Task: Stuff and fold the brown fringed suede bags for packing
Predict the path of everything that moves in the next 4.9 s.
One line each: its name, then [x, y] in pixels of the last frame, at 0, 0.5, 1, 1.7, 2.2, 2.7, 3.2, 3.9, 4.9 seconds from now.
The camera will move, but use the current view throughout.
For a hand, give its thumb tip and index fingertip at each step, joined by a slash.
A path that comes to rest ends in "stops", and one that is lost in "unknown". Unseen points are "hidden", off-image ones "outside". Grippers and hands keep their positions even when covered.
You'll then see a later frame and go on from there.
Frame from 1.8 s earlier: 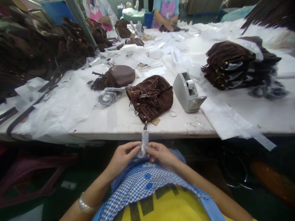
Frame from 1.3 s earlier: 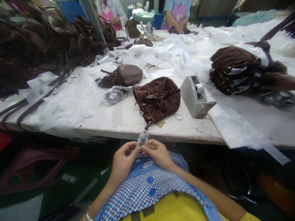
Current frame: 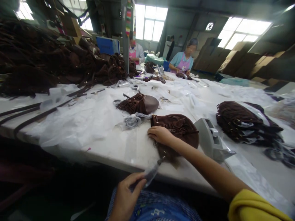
coiled bag strap wrapped in tissue: [151, 173] [155, 158] [155, 158] [154, 157] [154, 157] [154, 155] [152, 156] [159, 160] [162, 158]
narrow tissue paper strip: hidden hidden hidden [124, 123] [123, 124] [120, 109] [165, 150] [166, 177] [172, 183]
left hand: [146, 179]/[148, 175] [151, 161]/[153, 159] [151, 162]/[154, 157] [150, 161]/[154, 157] [150, 161]/[153, 157] [151, 160]/[153, 156] [152, 156]/[151, 152] [160, 162]/[155, 157] [163, 162]/[159, 156]
right hand: [149, 135]/[148, 135] [151, 120]/[151, 121] [115, 132]/[109, 127] [130, 119]/[125, 118] [127, 122]/[128, 123] [125, 114]/[126, 116] [172, 158]/[170, 157] [166, 174]/[163, 174] [169, 171]/[168, 173]

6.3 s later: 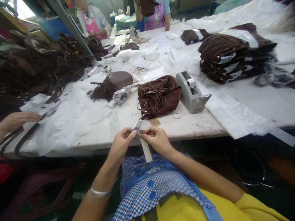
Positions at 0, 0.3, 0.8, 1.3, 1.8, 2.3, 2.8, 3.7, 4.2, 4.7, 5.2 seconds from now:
coiled bag strap wrapped in tissue: [137, 130] [135, 129] [139, 130] [136, 127] [135, 125] [134, 124] [134, 126] [131, 125] [136, 128] [140, 128] [140, 131]
narrow tissue paper strip: [146, 148] [155, 146] [156, 146] [152, 141] [146, 135] [144, 137] [139, 134] [129, 130] [132, 132] [136, 132] [136, 136]
left hand: [138, 131]/[136, 132] [134, 129]/[132, 131] [138, 131]/[135, 132] [136, 129]/[133, 129] [135, 129]/[132, 126] [133, 127]/[131, 124] [132, 129]/[131, 126] [128, 127]/[116, 118] [134, 130]/[128, 126] [139, 133]/[133, 129] [138, 135]/[136, 130]
right hand: [139, 135]/[144, 135] [145, 133]/[146, 138] [142, 135]/[144, 137] [141, 134]/[140, 131] [137, 129]/[142, 127] [137, 132]/[139, 125] [134, 131]/[135, 131] [133, 129]/[133, 126] [136, 132]/[137, 130] [140, 132]/[142, 131] [143, 133]/[143, 131]

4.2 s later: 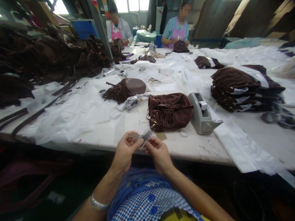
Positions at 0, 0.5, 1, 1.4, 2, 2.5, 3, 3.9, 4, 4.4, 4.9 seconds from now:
coiled bag strap wrapped in tissue: [145, 138] [164, 140] [168, 145] [166, 142] [172, 138] [180, 139] [187, 149] [167, 142] [166, 141] [166, 139] [171, 150]
narrow tissue paper strip: [140, 141] [144, 143] [143, 146] [146, 144] [145, 143] [150, 142] [154, 140] [151, 143] [151, 142] [151, 142] [153, 144]
piece of clear tape: hidden hidden hidden hidden hidden hidden hidden hidden [215, 119] [215, 131] [160, 146]
left hand: [143, 140]/[137, 134] [148, 144]/[141, 138] [146, 146]/[145, 140] [145, 143]/[144, 139] [147, 143]/[148, 134] [151, 154]/[152, 132] [153, 145]/[147, 129] [153, 145]/[147, 137] [152, 145]/[147, 138] [151, 144]/[146, 136] [155, 145]/[150, 137]
right hand: [145, 142]/[145, 141] [149, 144]/[149, 143] [151, 145]/[151, 143] [151, 147]/[150, 144] [150, 143]/[151, 146] [151, 143]/[152, 142] [156, 142]/[155, 141] [217, 111]/[212, 116] [221, 113]/[217, 116] [219, 129]/[218, 129] [162, 148]/[162, 151]

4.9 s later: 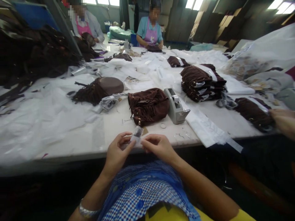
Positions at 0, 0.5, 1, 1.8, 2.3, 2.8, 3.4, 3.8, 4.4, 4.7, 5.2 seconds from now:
brown fringed suede bag: [148, 106] [148, 106] [148, 106] [148, 106] [147, 107] [133, 100] [119, 115] [127, 110] [120, 110] [122, 112] [124, 114]
coiled bag strap wrapped in tissue: [136, 137] [137, 138] [139, 141] [131, 138] [82, 109] stops
brown fringed bag with oval base: [100, 90] [100, 90] [100, 90] [100, 90] [100, 84] [83, 79] [81, 87] stops
narrow tissue paper strip: [135, 140] [135, 141] [137, 144] [128, 142] hidden hidden hidden hidden hidden hidden hidden
left hand: [136, 141]/[131, 134] [135, 143]/[130, 135] [138, 144]/[134, 138] [128, 142]/[127, 138] [103, 86]/[95, 78] [79, 67]/[79, 63] [112, 136]/[107, 128] [116, 116]/[112, 108] [108, 118]/[102, 113] [108, 116]/[103, 113] [117, 116]/[111, 112]
right hand: [142, 141]/[143, 144] [139, 142]/[137, 145] [140, 142]/[139, 140] [144, 133]/[141, 126] [160, 104]/[163, 96] [152, 101]/[156, 99] [140, 115]/[141, 102] [149, 116]/[145, 107] [143, 121]/[138, 113] [143, 114]/[140, 115] [141, 111]/[141, 112]

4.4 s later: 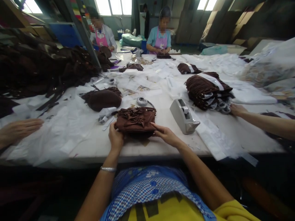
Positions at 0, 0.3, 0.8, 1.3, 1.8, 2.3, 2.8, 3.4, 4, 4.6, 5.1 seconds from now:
brown fringed suede bag: [136, 121] [137, 122] [139, 124] [139, 125] [139, 124] [139, 123] [139, 122] [139, 118] [137, 113] [137, 115] [140, 129]
small brown cardboard tag: [145, 142] [145, 142] [145, 142] [145, 142] [145, 142] [145, 142] [145, 142] [145, 142] [143, 134] [165, 118] [133, 110]
left hand: [125, 127]/[119, 122] [125, 125]/[120, 122] [132, 126]/[127, 121] [124, 134]/[123, 130] [122, 136]/[126, 127] [135, 140]/[142, 137] [138, 137]/[142, 135] [137, 136]/[142, 130] [135, 125]/[139, 121] [136, 127]/[141, 125] [143, 144]/[145, 143]
right hand: [155, 132]/[150, 123] [156, 126]/[152, 125] [153, 122]/[152, 122] [160, 125]/[159, 123] [160, 131]/[154, 125] [155, 134]/[150, 133] [152, 134]/[147, 133] [151, 132]/[146, 130] [142, 138]/[144, 131] [160, 112]/[161, 118] [132, 99]/[130, 96]

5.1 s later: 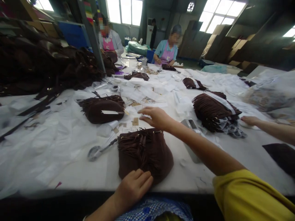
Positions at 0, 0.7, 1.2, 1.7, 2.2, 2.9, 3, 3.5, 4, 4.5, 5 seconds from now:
brown fringed suede bag: [144, 155] [143, 163] [142, 162] [145, 165] [144, 163] [146, 156] [146, 154] [145, 153] [141, 165] [143, 165] [144, 165]
white tissue paper sheet: hidden hidden hidden hidden hidden hidden hidden [145, 93] [162, 168] [156, 169] [148, 167]
left hand: [149, 181]/[152, 178] [127, 180]/[128, 171] [143, 169]/[143, 158] [130, 159]/[130, 151] [145, 147]/[144, 153] [144, 147]/[145, 152] [144, 147]/[145, 153] [144, 147]/[144, 152] [144, 145]/[145, 147] [145, 147]/[145, 149] [145, 141]/[145, 143]
right hand: [140, 119]/[137, 114] [161, 175]/[159, 170] [144, 166]/[141, 157] [158, 164]/[153, 156] [152, 157]/[145, 151] [149, 108]/[148, 106] [146, 101]/[146, 100] [150, 91]/[149, 91] [160, 156]/[161, 156] [161, 164]/[155, 157] [152, 161]/[151, 163]

